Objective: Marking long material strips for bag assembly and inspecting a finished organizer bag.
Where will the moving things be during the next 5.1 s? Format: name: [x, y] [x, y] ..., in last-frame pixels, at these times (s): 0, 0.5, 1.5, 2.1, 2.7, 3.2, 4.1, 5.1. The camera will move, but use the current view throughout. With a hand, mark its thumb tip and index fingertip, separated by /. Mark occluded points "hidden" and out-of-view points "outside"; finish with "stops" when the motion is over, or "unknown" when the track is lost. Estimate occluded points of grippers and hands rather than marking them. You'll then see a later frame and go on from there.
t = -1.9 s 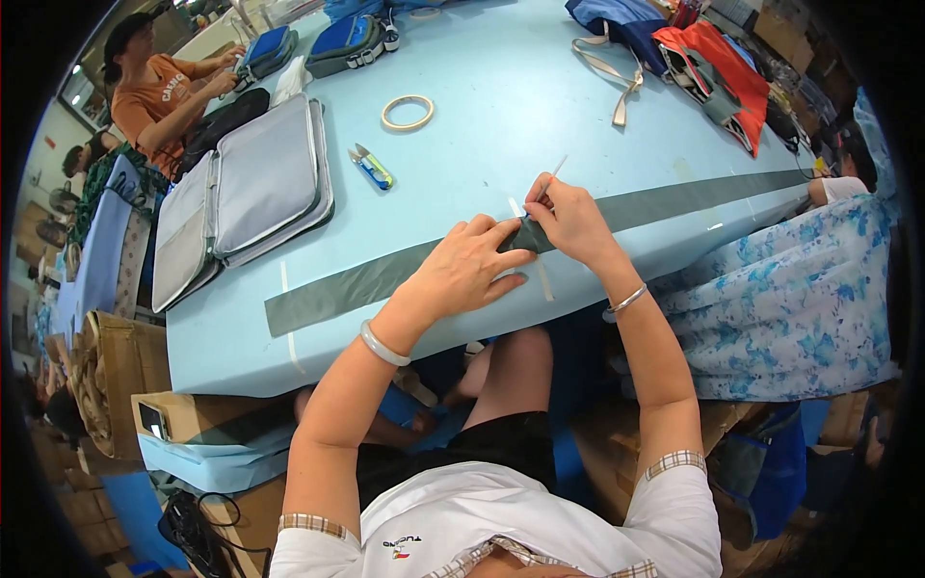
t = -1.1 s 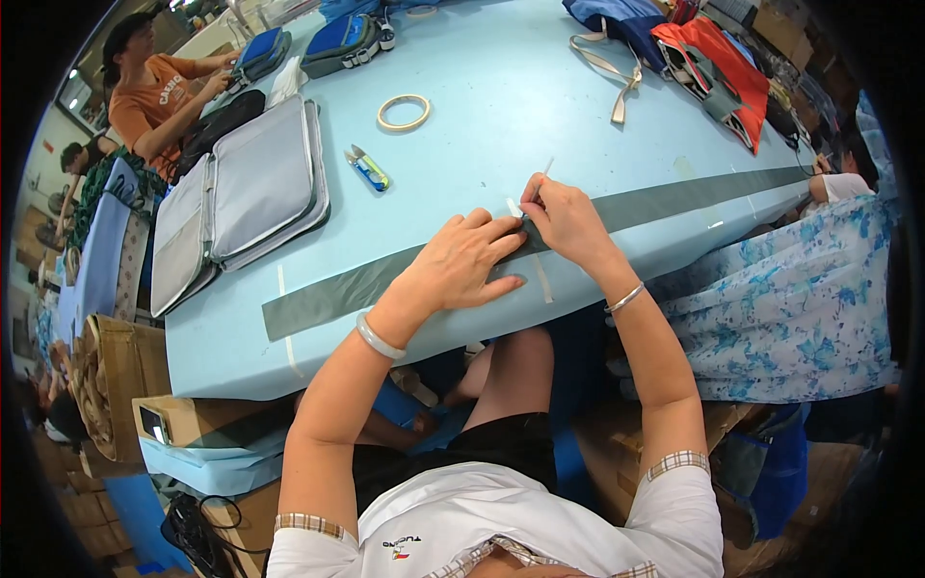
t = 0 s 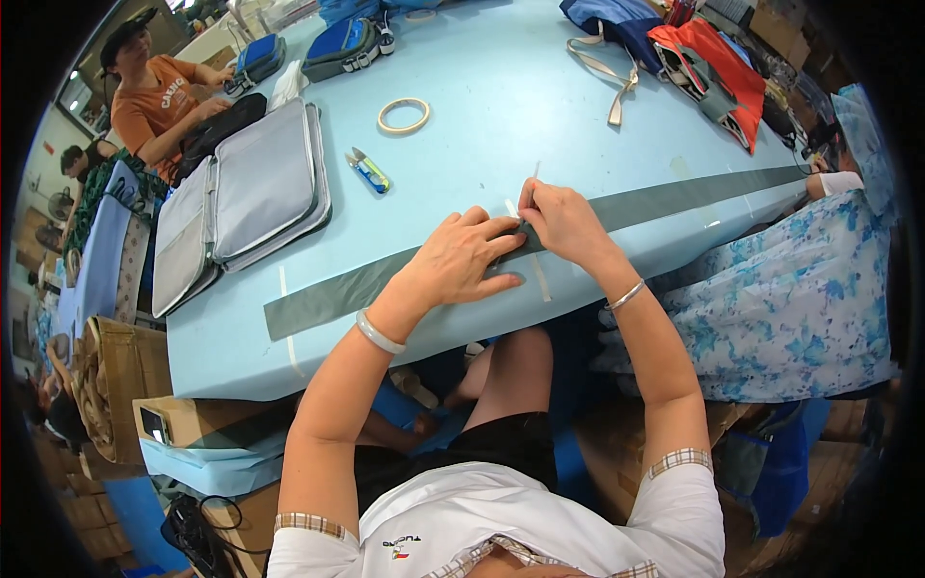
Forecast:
thin marking pen with blue tip: [530, 189] [534, 194] [567, 214] [552, 367] [444, 326] [440, 323] [459, 323] [448, 327]
left hand: [518, 282]/[515, 240] [520, 279]/[518, 241] [516, 279]/[516, 238] [423, 329]/[423, 300] [411, 474]/[415, 461] outside [320, 480]/[348, 468] [282, 325]/[278, 320]
right hand: [526, 205]/[531, 203] [531, 214]/[536, 211] [548, 234]/[555, 232] [518, 358]/[508, 352] [435, 312]/[414, 300] [430, 304]/[416, 294] [444, 298]/[430, 293] [438, 303]/[420, 301]

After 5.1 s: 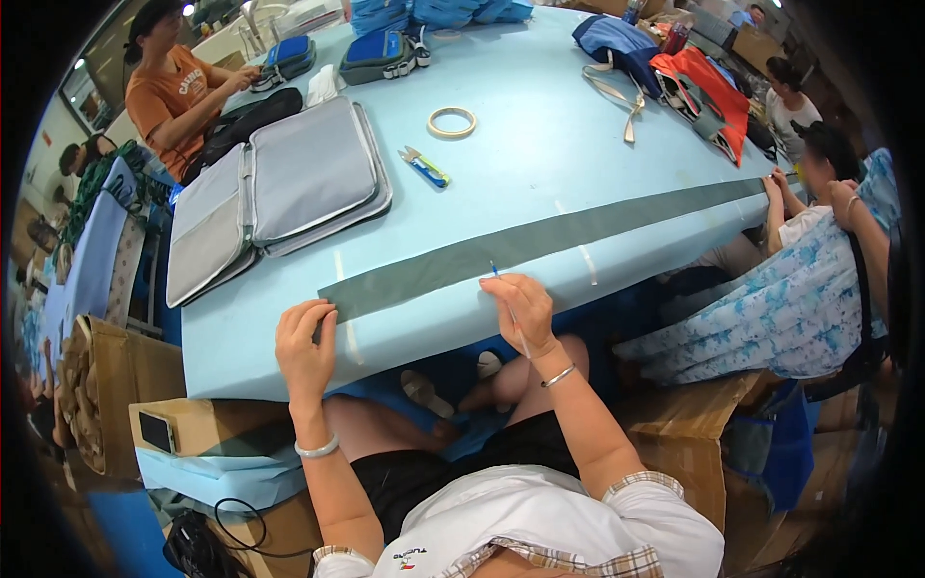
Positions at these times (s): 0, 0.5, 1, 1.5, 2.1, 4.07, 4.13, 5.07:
thin marking pen with blue tip: [512, 309] [508, 313] [504, 313] [496, 296] stops
right hand: [499, 288]/[487, 284] [495, 294]/[485, 285] [491, 295]/[483, 285] [492, 280]/[485, 264] [489, 280]/[486, 269] [489, 274]/[484, 259] stops

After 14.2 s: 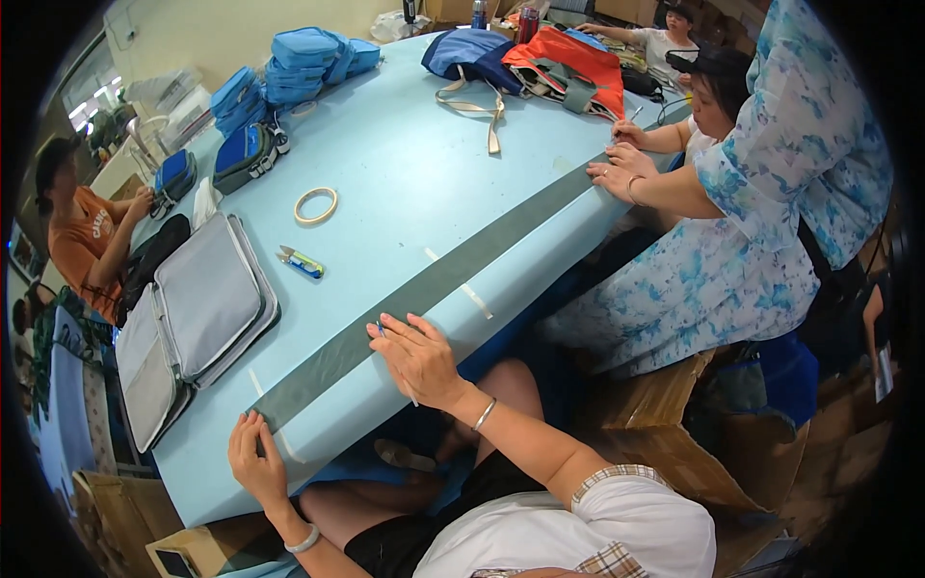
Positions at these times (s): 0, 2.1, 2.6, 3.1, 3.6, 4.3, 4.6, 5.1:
left hand: [260, 427]/[260, 422] [260, 424]/[260, 417] [261, 424]/[259, 417] [262, 423]/[260, 417] [263, 419]/[262, 414] [276, 411]/[274, 412] stops
right hand: [387, 348]/[378, 343] [388, 342]/[379, 332] [388, 342]/[379, 332] [388, 341]/[380, 332] [390, 338]/[379, 330] [393, 353]/[374, 347] [360, 354]/[350, 341] [367, 350]/[358, 334]

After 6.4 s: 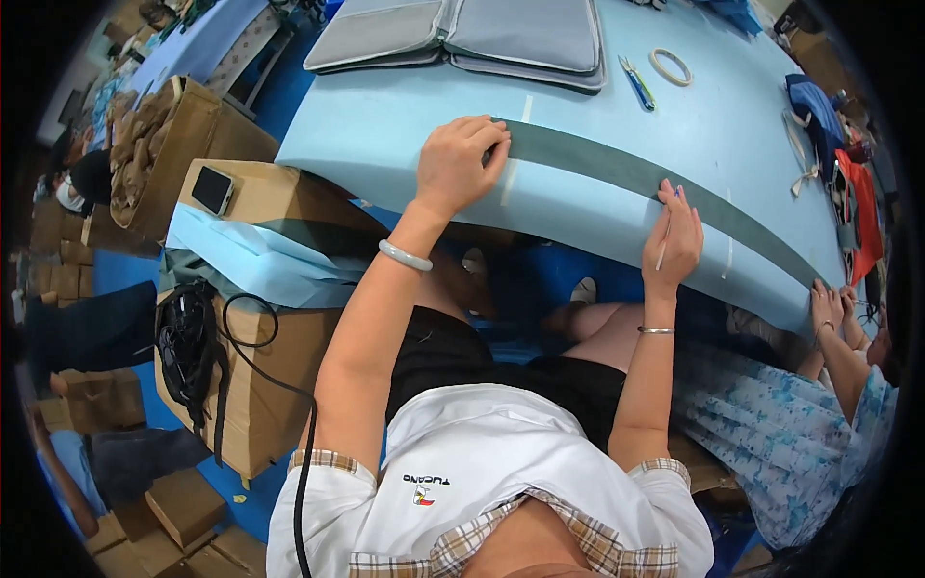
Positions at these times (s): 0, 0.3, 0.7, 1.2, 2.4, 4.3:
thin marking pen with blue tip: [666, 236] [664, 238] [666, 238] [663, 241] [662, 239] [636, 234]
right hand: [669, 206]/[662, 193] [668, 207]/[662, 192] [670, 209]/[663, 195] [667, 212]/[661, 199] [666, 212]/[659, 197] [645, 211]/[643, 198]

